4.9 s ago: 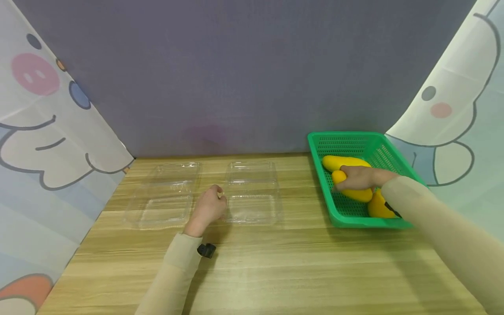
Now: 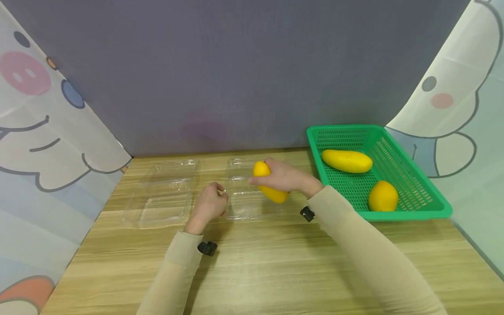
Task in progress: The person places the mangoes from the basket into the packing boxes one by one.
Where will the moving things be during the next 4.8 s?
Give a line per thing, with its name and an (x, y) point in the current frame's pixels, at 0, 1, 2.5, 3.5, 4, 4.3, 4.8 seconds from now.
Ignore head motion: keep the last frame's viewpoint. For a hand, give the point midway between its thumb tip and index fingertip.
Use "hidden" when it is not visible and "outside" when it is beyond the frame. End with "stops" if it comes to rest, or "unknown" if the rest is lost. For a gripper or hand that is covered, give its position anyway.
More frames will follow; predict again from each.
yellow mango: hidden (257, 197) (243, 201) stops

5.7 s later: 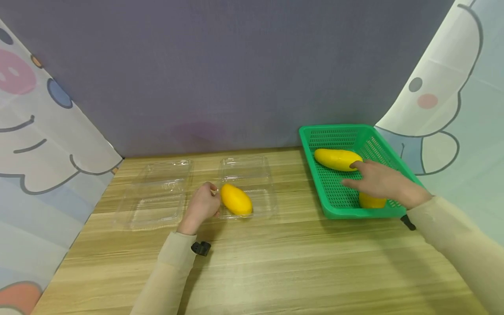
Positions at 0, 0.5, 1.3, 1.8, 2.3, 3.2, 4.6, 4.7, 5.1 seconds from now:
yellow mango: (373, 198) (373, 198) (373, 196) (374, 195) (368, 195) (360, 180) (327, 178) (324, 178) (307, 179)
right hand: (352, 175) (364, 179) (372, 183) (362, 187) (354, 195) (348, 172) (313, 169) (309, 169) (291, 169)

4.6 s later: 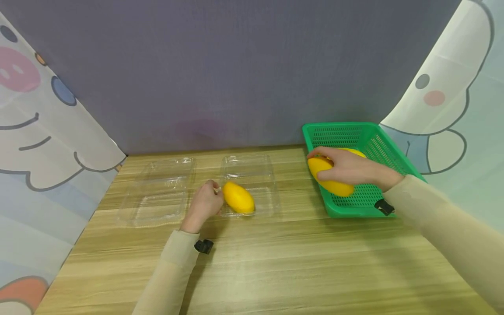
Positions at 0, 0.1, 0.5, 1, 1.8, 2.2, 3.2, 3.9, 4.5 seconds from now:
yellow mango: (331, 178) (328, 178) (310, 178) (290, 178) (266, 190) (262, 192) stops
right hand: (316, 168) (312, 168) (294, 168) (273, 167) (246, 183) (243, 186) (250, 187) (258, 177) (274, 167)

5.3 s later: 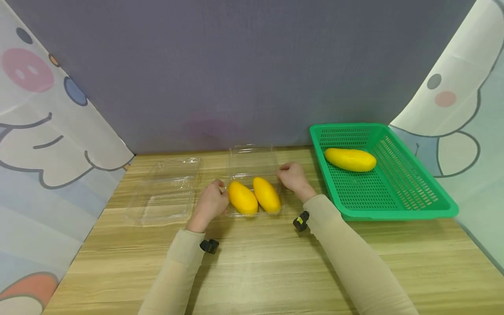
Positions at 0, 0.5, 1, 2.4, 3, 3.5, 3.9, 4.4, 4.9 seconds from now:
clear plastic clamshell box: (254, 183) (253, 180) (253, 179) (253, 186) (252, 193) stops
right hand: (279, 171) (279, 165) (279, 152) (282, 156) (285, 179) (285, 192) (286, 196) (285, 201) (285, 203)

